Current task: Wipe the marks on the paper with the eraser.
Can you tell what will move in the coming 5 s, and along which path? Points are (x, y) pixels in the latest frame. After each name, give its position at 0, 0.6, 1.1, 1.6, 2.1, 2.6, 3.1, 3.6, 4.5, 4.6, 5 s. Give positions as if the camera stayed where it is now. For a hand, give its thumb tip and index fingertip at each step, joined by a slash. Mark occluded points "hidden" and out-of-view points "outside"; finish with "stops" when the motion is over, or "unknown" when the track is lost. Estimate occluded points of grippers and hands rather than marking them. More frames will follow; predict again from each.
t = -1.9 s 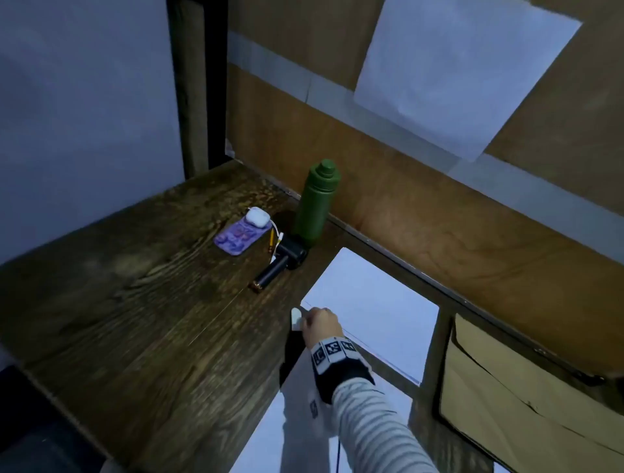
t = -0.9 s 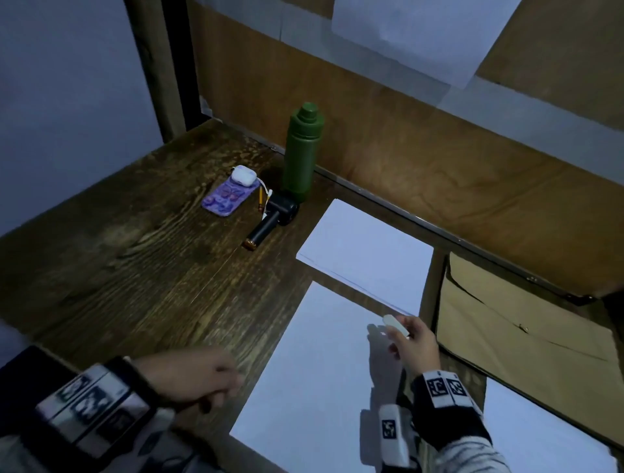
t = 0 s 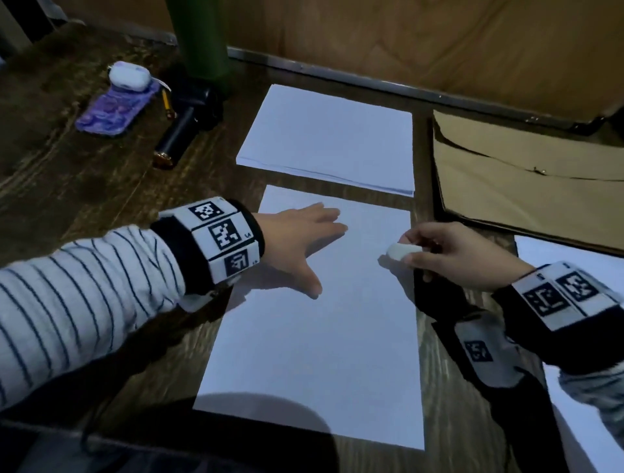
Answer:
white eraser: (403, 252) (387, 256) (364, 278) (376, 268) (370, 271) (358, 286) (341, 323) (350, 307) (353, 319) (366, 285) (363, 300)
left hand: (323, 288)/(346, 220) (319, 315)/(363, 241) (329, 326)/(367, 239) (328, 318)/(368, 237) (327, 326)/(369, 238) (326, 318)/(370, 238) stops
right hand: (401, 254)/(398, 252) (375, 256)/(387, 258) (353, 280)/(368, 279) (367, 268)/(379, 272) (360, 274)/(368, 278) (348, 289)/(359, 293) (331, 326)/(348, 326) (346, 305)/(360, 305) (343, 321)/(357, 317) (352, 296)/(365, 293) (355, 300)/(368, 299)

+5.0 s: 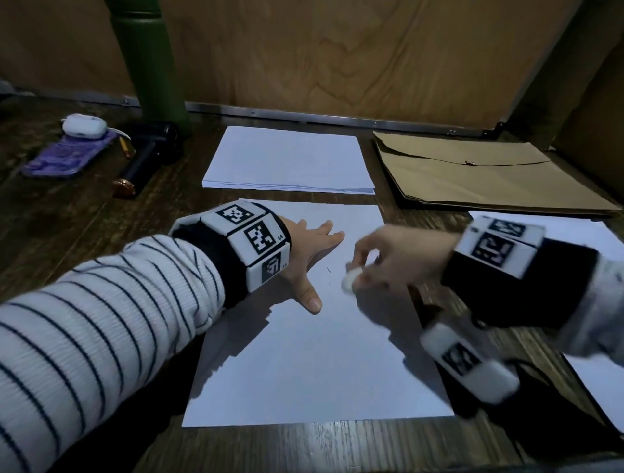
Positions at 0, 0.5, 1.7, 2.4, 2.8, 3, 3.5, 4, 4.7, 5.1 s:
white eraser: (352, 280) (352, 255) (341, 289) (363, 248) (355, 256) (352, 281) (361, 292) (369, 290) (356, 247) (359, 244)
left hand: (319, 311)/(343, 228) (319, 310)/(343, 227) (336, 309)/(344, 237) (334, 309)/(345, 230) stops
right hand: (344, 281)/(356, 278) (339, 260)/(354, 258) (329, 297)/(341, 293) (350, 252)/(354, 254) (344, 262)/(343, 263) (343, 285)/(346, 289) (349, 300)/(350, 304) (356, 300)/(356, 306) (342, 258)/(339, 258) (345, 251)/(342, 254)

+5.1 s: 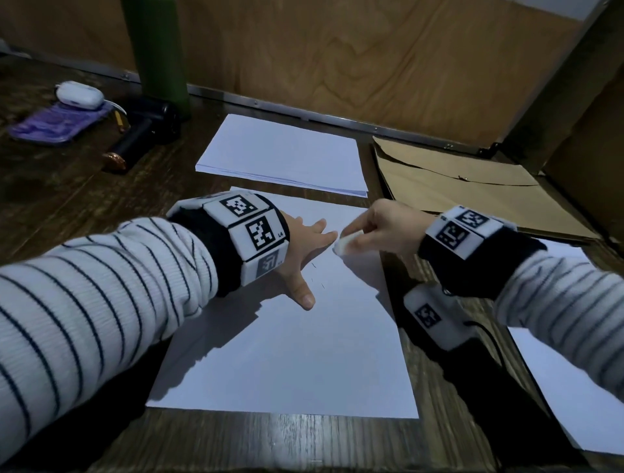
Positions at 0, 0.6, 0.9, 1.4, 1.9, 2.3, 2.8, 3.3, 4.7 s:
white eraser: (346, 244) (347, 257) (350, 266) (350, 268) (351, 261) (363, 285) (367, 285) (370, 289) (366, 274)
left hand: (311, 308)/(336, 227) (311, 306)/(336, 228) (312, 308)/(338, 230) (329, 303)/(329, 240) (332, 302)/(334, 228) (332, 303)/(331, 227) (333, 301)/(333, 223) (332, 301)/(331, 225) (335, 308)/(341, 227)
right hand: (331, 249)/(328, 252) (342, 269)/(334, 270) (345, 275)/(336, 276) (344, 278)/(334, 276) (346, 272)/(334, 273) (359, 296)/(344, 295) (364, 299)/(349, 295) (367, 302)/(352, 302) (367, 290)/(350, 287)

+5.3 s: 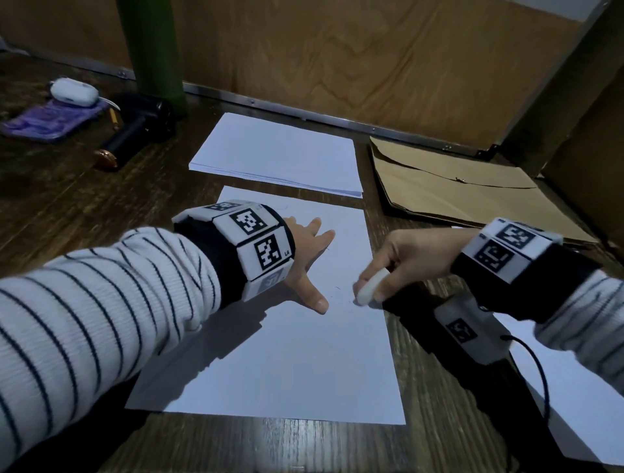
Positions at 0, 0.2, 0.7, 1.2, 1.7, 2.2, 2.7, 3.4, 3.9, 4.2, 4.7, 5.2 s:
white eraser: (371, 288) (347, 261) (363, 243) (363, 280) (366, 281) (375, 288) (369, 292) (330, 241) (319, 252) (334, 240) (333, 239) (342, 241)
left hand: (324, 310)/(333, 227) (324, 310)/(334, 227) (349, 295)/(336, 245) (350, 297)/(324, 232) (348, 294)/(329, 220) (351, 293)/(330, 217) (340, 298)/(324, 228) (302, 290)/(321, 224) (304, 295)/(317, 229) stops
right hand: (369, 302)/(351, 300) (340, 269)/(326, 264) (352, 252)/(339, 246) (359, 294)/(341, 291) (364, 294)/(348, 290) (371, 303)/(355, 300) (363, 301)/(347, 298) (324, 237)/(333, 244) (327, 242)/(333, 262) (331, 238)/(338, 251) (332, 235)/(339, 248) (341, 238)/(355, 253)

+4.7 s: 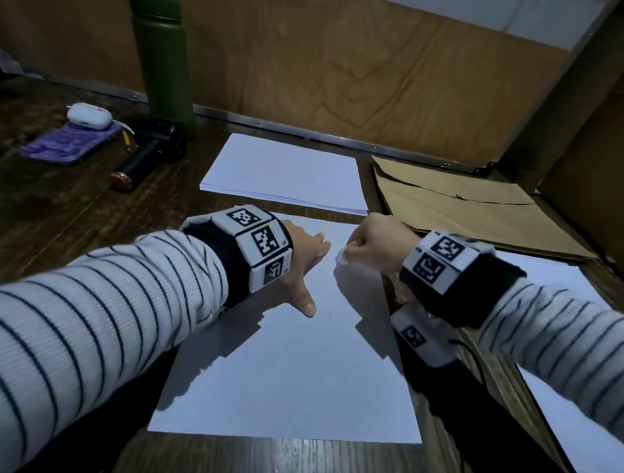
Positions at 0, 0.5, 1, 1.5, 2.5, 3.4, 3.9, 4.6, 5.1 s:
white eraser: (342, 257) (351, 260) (343, 277) (330, 295) (340, 305) (351, 262) (280, 268) (270, 258) (266, 277)
left hand: (315, 311)/(327, 242) (316, 312)/(324, 244) (315, 320)/(326, 241) (314, 321)/(329, 240) (315, 320)/(328, 237) (250, 306)/(286, 231) (251, 309)/(282, 229) (252, 311)/(288, 228) (252, 311)/(287, 230)
right hand: (341, 254)/(348, 267) (350, 256)/(364, 272) (343, 273)/(367, 286) (332, 292)/(363, 299) (342, 301)/(372, 307) (350, 263)/(348, 270) (266, 268)/(276, 278) (258, 261)/(259, 266) (253, 277)/(255, 283)

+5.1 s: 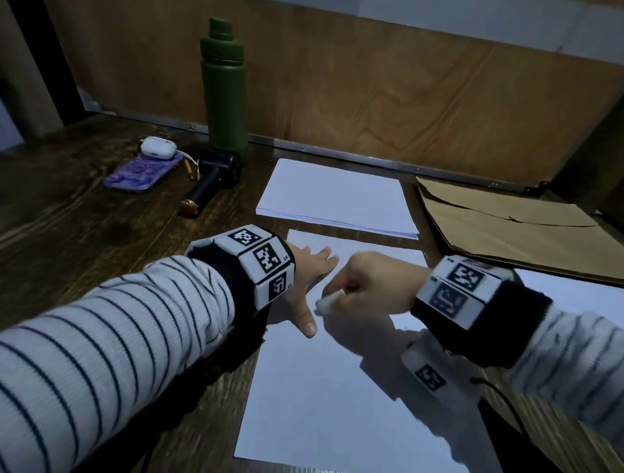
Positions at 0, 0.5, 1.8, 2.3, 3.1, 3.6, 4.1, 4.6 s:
white eraser: (329, 303) (346, 338) (358, 325) (344, 300) (355, 314) (340, 288) (344, 296) (371, 313)
left hand: (314, 336)/(342, 254) (311, 337)/(336, 252) (311, 336)/(337, 253) (313, 335)/(339, 253) (313, 334)/(338, 252) (318, 349)/(340, 254) (316, 338)/(339, 253) (313, 334)/(336, 252)
right hand: (317, 303)/(317, 308) (336, 346)/(327, 346) (351, 337)/(342, 338) (339, 309)/(329, 312) (350, 318)/(337, 320) (332, 301)/(325, 301) (345, 311)/(333, 310) (368, 327)/(357, 329)

